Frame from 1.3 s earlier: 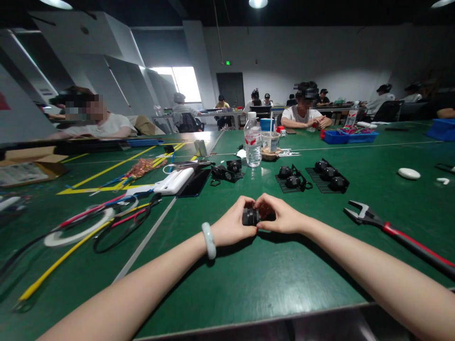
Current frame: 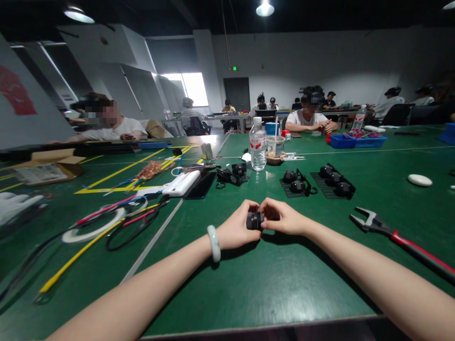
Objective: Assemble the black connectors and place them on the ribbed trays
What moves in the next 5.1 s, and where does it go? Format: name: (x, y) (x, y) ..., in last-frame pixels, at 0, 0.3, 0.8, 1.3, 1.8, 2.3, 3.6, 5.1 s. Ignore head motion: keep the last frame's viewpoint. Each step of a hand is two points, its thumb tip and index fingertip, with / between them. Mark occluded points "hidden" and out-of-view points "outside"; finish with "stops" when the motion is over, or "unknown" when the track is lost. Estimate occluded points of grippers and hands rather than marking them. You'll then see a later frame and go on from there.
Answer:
right hand: (263, 228)/(262, 216) (263, 225)/(263, 217) (263, 223)/(263, 218) (263, 219)/(262, 219) (262, 217)/(265, 223) (264, 214)/(264, 214) (265, 231)/(262, 217) (265, 230)/(264, 218)

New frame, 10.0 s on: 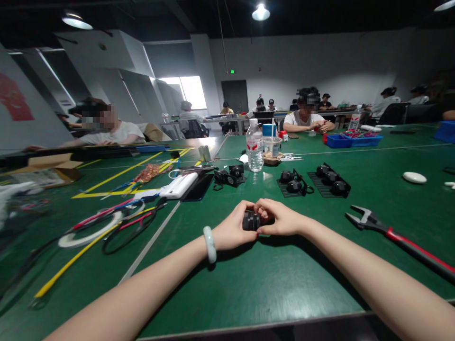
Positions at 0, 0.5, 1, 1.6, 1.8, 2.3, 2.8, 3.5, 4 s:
right hand: (261, 235)/(260, 217) (261, 232)/(260, 217) (259, 224)/(260, 218) (259, 223)/(260, 217) (261, 229)/(260, 214) (261, 233)/(260, 217) (259, 224)/(263, 219) (260, 229)/(258, 216) (261, 230)/(259, 220)

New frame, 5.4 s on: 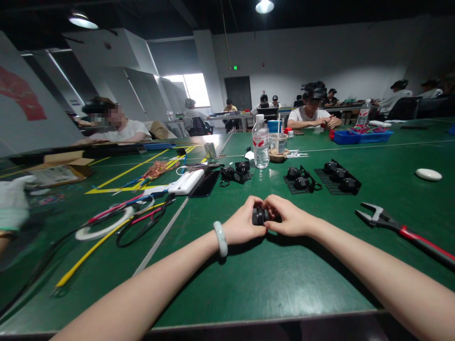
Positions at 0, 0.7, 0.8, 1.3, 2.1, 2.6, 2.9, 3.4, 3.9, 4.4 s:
right hand: (268, 227)/(268, 216) (266, 222)/(268, 216) (266, 222)/(268, 216) (265, 217)/(268, 216) (265, 216)/(263, 215) (264, 212)/(265, 218) (264, 207)/(265, 218) (265, 205)/(266, 218) (267, 226)/(264, 211) (267, 223)/(265, 214)

